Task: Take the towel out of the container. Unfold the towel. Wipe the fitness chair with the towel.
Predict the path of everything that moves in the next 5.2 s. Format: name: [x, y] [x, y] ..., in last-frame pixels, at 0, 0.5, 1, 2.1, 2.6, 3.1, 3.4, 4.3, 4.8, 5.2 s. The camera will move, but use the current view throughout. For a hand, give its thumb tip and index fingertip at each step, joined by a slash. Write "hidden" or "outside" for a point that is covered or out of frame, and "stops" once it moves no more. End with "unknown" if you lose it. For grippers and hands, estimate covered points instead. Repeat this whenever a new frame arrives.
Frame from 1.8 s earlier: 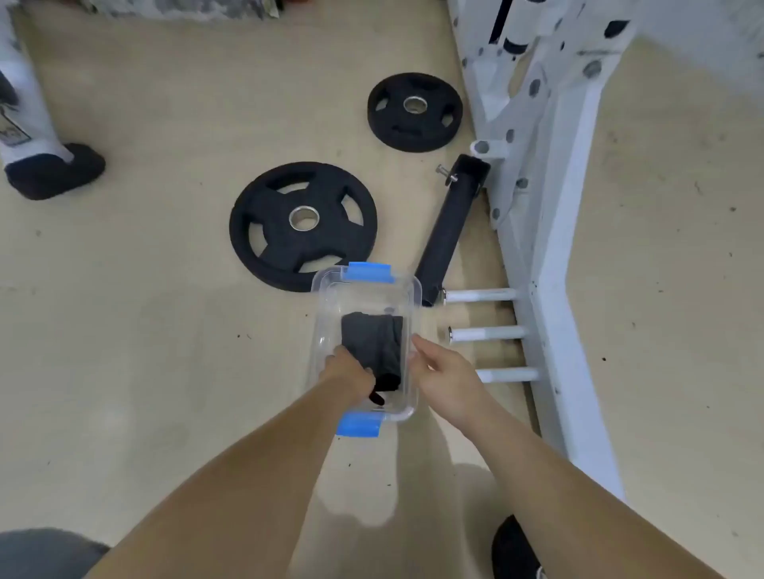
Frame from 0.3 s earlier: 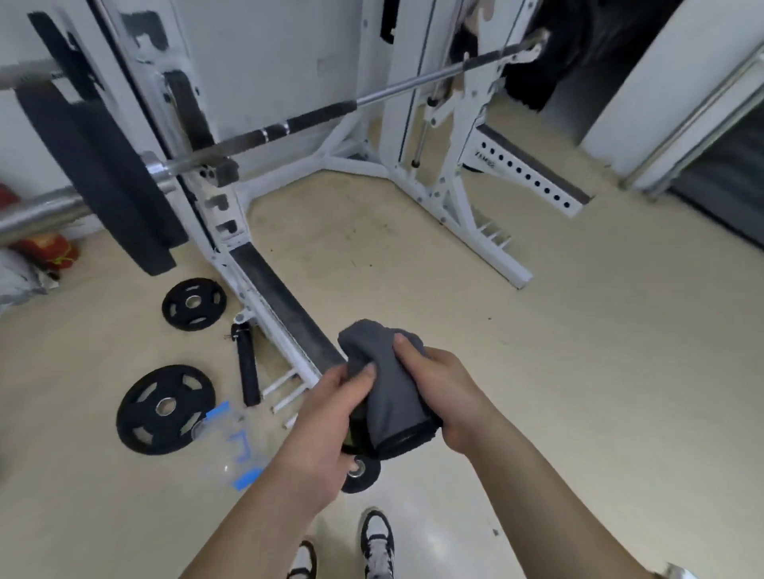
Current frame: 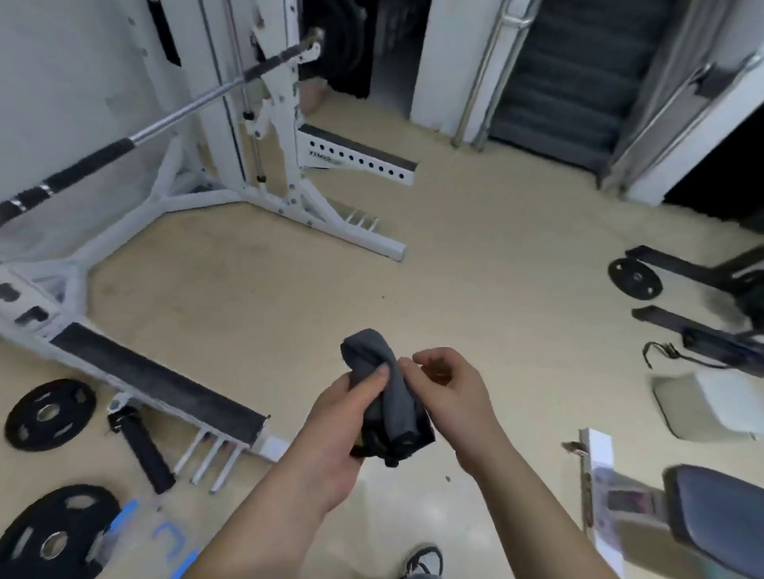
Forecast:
gray and lime-green towel: [384, 399] outside outside outside outside outside outside outside outside outside
left hand: [387, 367]/[397, 368] outside outside outside outside outside outside outside outside outside
right hand: [401, 358]/[410, 363] outside outside outside outside outside outside outside outside outside

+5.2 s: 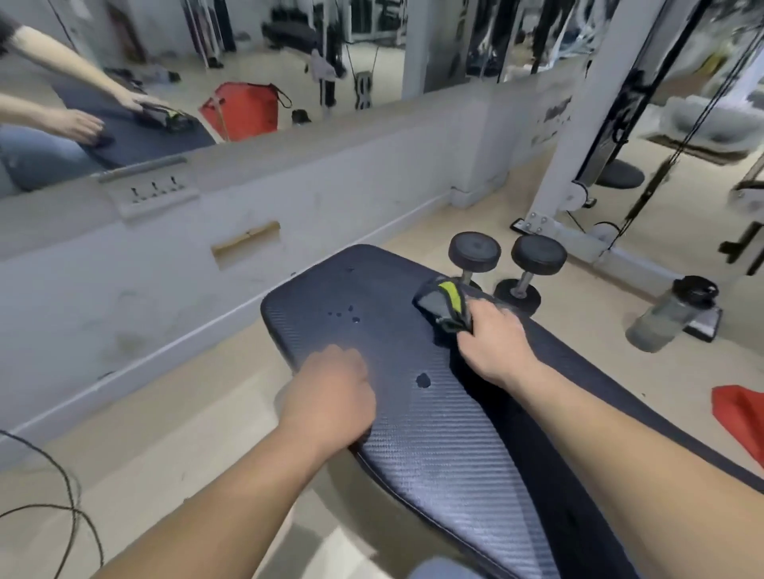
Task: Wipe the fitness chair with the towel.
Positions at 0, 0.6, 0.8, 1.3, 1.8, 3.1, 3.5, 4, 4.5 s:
gray and lime-green towel: [448, 306] [434, 340] [432, 325] [398, 285] [320, 298] [374, 262] [289, 286] [350, 262] [306, 332]
left hand: [364, 381]/[365, 382] [346, 402]/[355, 393] [332, 390]/[337, 388] [314, 363]/[299, 340] [288, 360]/[294, 338] [286, 342]/[290, 321] [256, 343]/[272, 324] [266, 342]/[273, 317] [253, 351]/[262, 314]
right hand: [466, 335]/[467, 328] [433, 362]/[447, 336] [425, 349]/[443, 317] [389, 303]/[403, 284] [314, 318]/[327, 286] [374, 279]/[392, 261] [288, 305]/[301, 277] [350, 274]/[361, 253] [328, 350]/[316, 314]

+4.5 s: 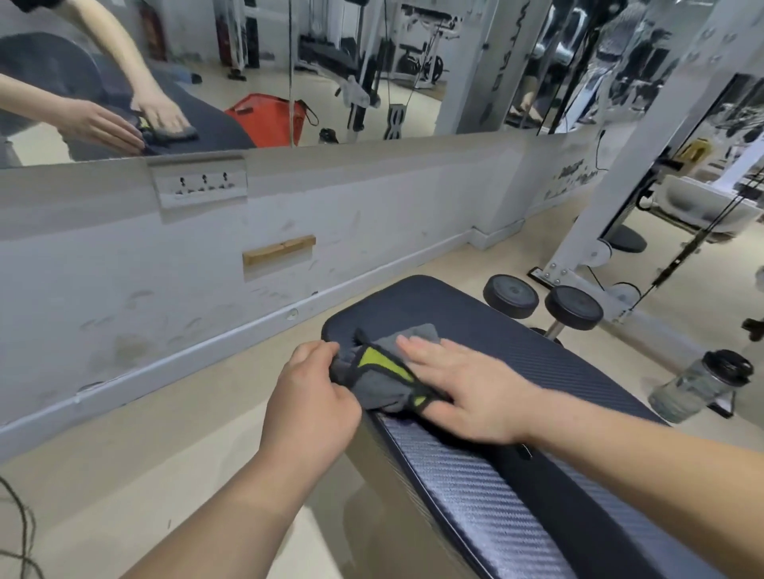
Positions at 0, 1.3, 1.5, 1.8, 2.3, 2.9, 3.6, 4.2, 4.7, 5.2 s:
gray and lime-green towel: [388, 370] [455, 409] [482, 416] [445, 374] [464, 381] [492, 455] [443, 413] [499, 485] [532, 435] [539, 429]
left hand: [325, 387]/[334, 342] [454, 461]/[478, 375] [486, 452]/[501, 383] [452, 394]/[453, 351] [467, 402]/[459, 370] [537, 498]/[504, 452] [463, 449]/[443, 407] [470, 480]/[501, 458] [517, 473]/[506, 401] [559, 467]/[520, 427]
right hand: [419, 397]/[395, 350] [469, 463]/[452, 385] [580, 397]/[556, 382] [618, 455]/[577, 431] [633, 477]/[589, 456] [613, 469]/[566, 436] [616, 457]/[593, 444] [527, 578]/[491, 443] [568, 459]/[540, 436] outside/[755, 504]

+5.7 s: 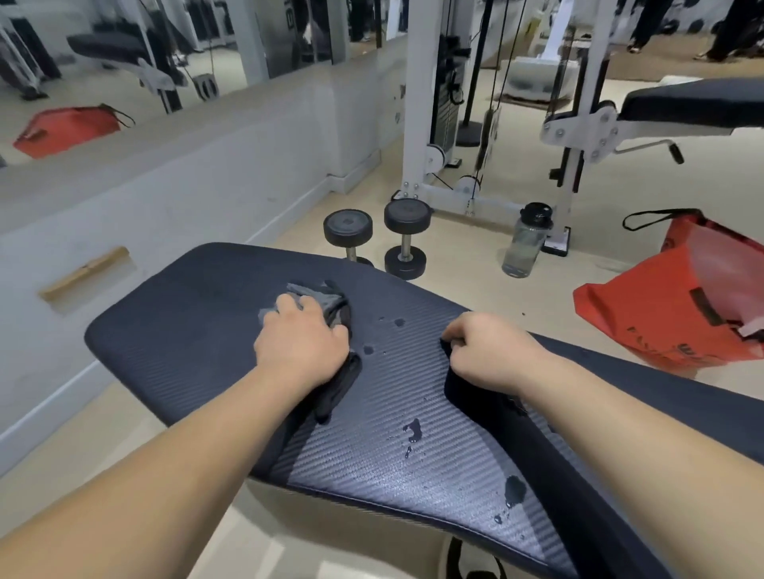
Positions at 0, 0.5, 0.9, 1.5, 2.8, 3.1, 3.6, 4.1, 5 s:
gray and lime-green towel: [316, 328] [352, 302] [327, 313] [330, 432] [372, 428] [454, 505] [358, 433] [343, 421] [396, 385]
left hand: [334, 323]/[307, 309] [362, 303]/[350, 280] [337, 315]/[326, 295] [330, 439]/[354, 384] [370, 429]/[367, 375] [456, 528]/[465, 446] [361, 435]/[372, 372] [266, 388]/[302, 385] [439, 428]/[435, 357]
right hand: [466, 351]/[444, 354] [484, 332]/[453, 315] [472, 342]/[440, 329] [420, 347]/[413, 342] [468, 370]/[437, 362] [487, 356]/[450, 349] [426, 399]/[391, 368] [337, 472]/[315, 406] [534, 344]/[511, 325]

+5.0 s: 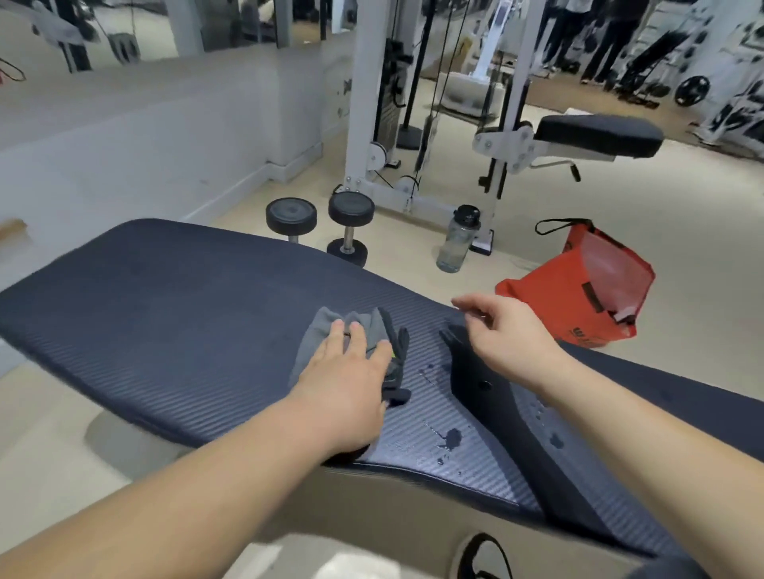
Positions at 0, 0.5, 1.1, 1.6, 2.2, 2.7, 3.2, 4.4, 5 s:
gray and lime-green towel: [352, 356] [413, 322] [525, 329] [498, 324] [413, 323] [424, 324] [421, 398] [425, 394] [390, 372]
left hand: [391, 391]/[387, 330] [423, 341]/[429, 310] [520, 342]/[547, 322] [485, 340]/[511, 322] [426, 347]/[424, 317] [442, 345]/[445, 317] [447, 421]/[450, 382] [353, 354]/[382, 343] [332, 340]/[351, 337]
right hand: [472, 315]/[453, 301] [555, 358]/[524, 347] [592, 340]/[559, 318] [564, 342]/[542, 343] [526, 349]/[507, 347] [540, 344]/[515, 337] [519, 359]/[495, 351] [430, 464]/[416, 361] [388, 396]/[373, 348]

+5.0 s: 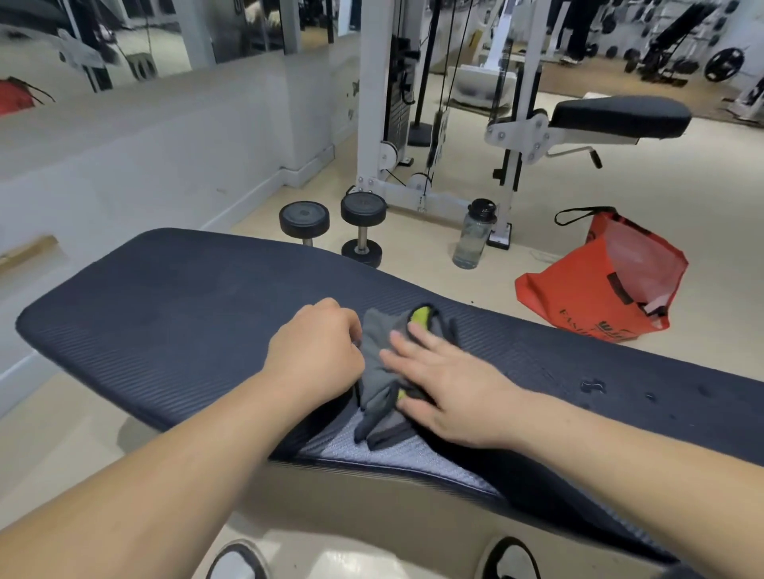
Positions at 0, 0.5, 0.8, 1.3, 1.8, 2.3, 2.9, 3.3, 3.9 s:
gray and lime-green towel: [400, 372] [450, 348] [486, 385] [514, 375] [581, 350] [616, 440] [526, 382] [564, 446] [602, 392]
left hand: [340, 342]/[360, 338] [361, 345]/[382, 343] [447, 380]/[462, 364] [543, 415]/[514, 351] [622, 379]/[594, 340] [655, 459]/[627, 407] [542, 387]/[529, 343] [534, 385]/[561, 380] [505, 374]/[526, 370]
right hand: [398, 398]/[383, 348] [445, 368]/[436, 325] [492, 416]/[471, 359] [699, 409]/[667, 387] [699, 390]/[652, 372] [691, 384]/[647, 366] [619, 375]/[596, 354] [584, 406]/[585, 390] [575, 415]/[573, 358]

